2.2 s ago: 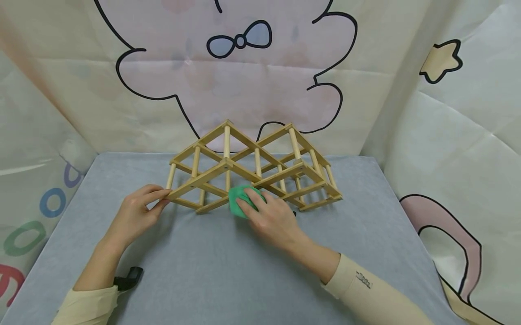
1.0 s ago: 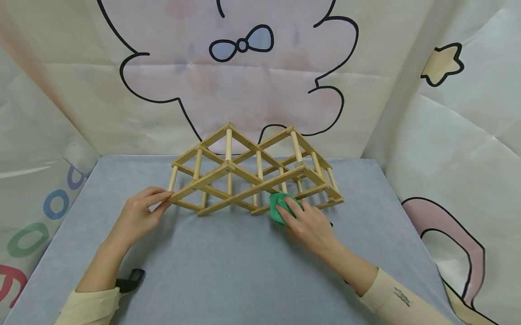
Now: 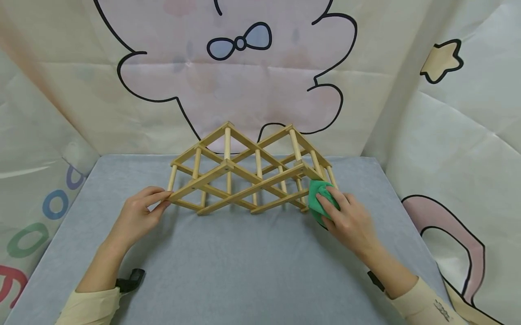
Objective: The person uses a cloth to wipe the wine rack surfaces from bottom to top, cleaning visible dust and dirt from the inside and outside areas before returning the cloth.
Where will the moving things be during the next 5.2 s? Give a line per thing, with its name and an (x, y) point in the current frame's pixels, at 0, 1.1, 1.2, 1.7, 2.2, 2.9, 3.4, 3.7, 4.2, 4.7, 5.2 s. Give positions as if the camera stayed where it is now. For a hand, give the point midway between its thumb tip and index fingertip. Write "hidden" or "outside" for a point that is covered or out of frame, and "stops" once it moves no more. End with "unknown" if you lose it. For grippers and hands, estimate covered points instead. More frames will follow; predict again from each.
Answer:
green cloth: (322, 199) (309, 188) (304, 189) (278, 196) (259, 196) (241, 186) (263, 195) (278, 194) (308, 184) (349, 159) (341, 157)
right hand: (322, 205) (311, 192) (306, 193) (278, 203) (258, 203) (240, 193) (262, 203) (280, 199) (309, 182) (356, 152) (344, 158)

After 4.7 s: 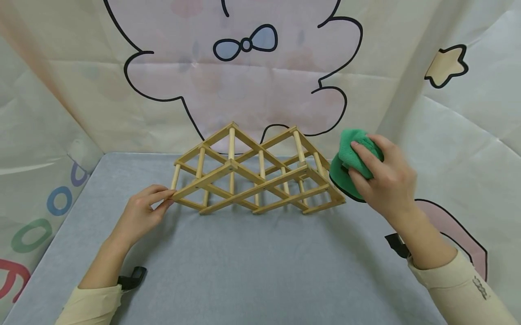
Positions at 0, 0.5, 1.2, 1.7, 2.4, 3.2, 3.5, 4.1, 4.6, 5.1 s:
green cloth: (353, 162) (344, 160) (332, 161) (338, 168) (331, 151) (317, 145) (312, 139) (322, 149) (315, 121) (280, 110)
right hand: (360, 155) (347, 160) (335, 168) (341, 173) (335, 157) (319, 151) (313, 145) (322, 156) (317, 126) (282, 115)

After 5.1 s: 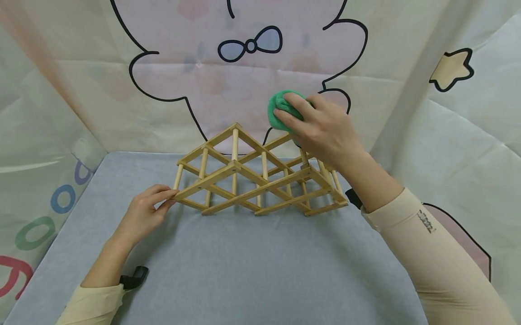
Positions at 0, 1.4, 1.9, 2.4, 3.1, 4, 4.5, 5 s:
green cloth: (285, 111) (257, 144) (250, 135) (273, 118) (343, 124) (365, 172) (366, 179) (376, 180)
left hand: (177, 199) (177, 199) (177, 199) (179, 195) (215, 166) (247, 156) (250, 158) (243, 153)
right hand: (287, 116) (264, 147) (253, 143) (272, 123) (341, 120) (364, 169) (366, 175) (376, 176)

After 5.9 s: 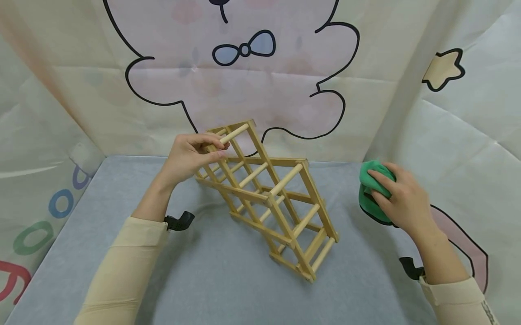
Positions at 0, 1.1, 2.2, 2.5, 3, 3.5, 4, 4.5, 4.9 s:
green cloth: (376, 188) (360, 221) (331, 244) (324, 252) (315, 264) (330, 248) (328, 230) (321, 215) (311, 221)
right hand: (377, 183) (360, 220) (333, 257) (322, 266) (310, 282) (333, 261) (330, 240) (320, 225) (311, 232)

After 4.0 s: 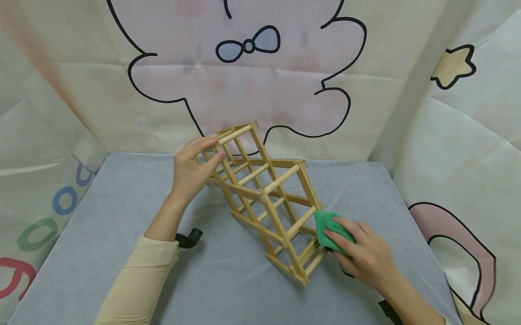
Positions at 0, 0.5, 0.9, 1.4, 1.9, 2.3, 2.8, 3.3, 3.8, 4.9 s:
green cloth: (333, 231) (326, 215) (315, 221) (304, 234) (327, 222) (329, 217) (319, 187) (309, 183) (282, 189) (338, 179)
right hand: (334, 241) (325, 225) (315, 233) (305, 245) (327, 229) (327, 217) (318, 185) (307, 179) (284, 198) (337, 175)

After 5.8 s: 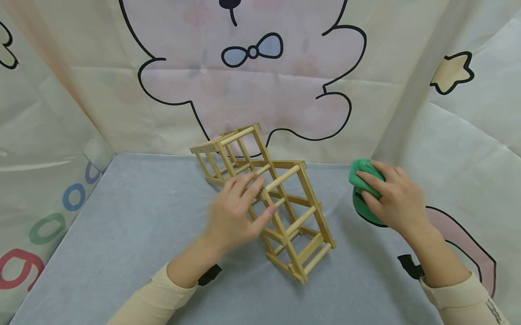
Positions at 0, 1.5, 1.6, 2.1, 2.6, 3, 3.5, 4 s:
wooden lattice wine rack: (266, 197) (267, 213) (269, 218) (263, 213) (255, 212) stops
green cloth: (367, 188) (368, 197) (369, 198) (373, 199) (374, 200) stops
left hand: (275, 192) (272, 197) (271, 201) (257, 197) (253, 193) (252, 193) (260, 181) (296, 201)
right hand: (367, 182) (368, 191) (369, 191) (374, 192) (376, 193) stops

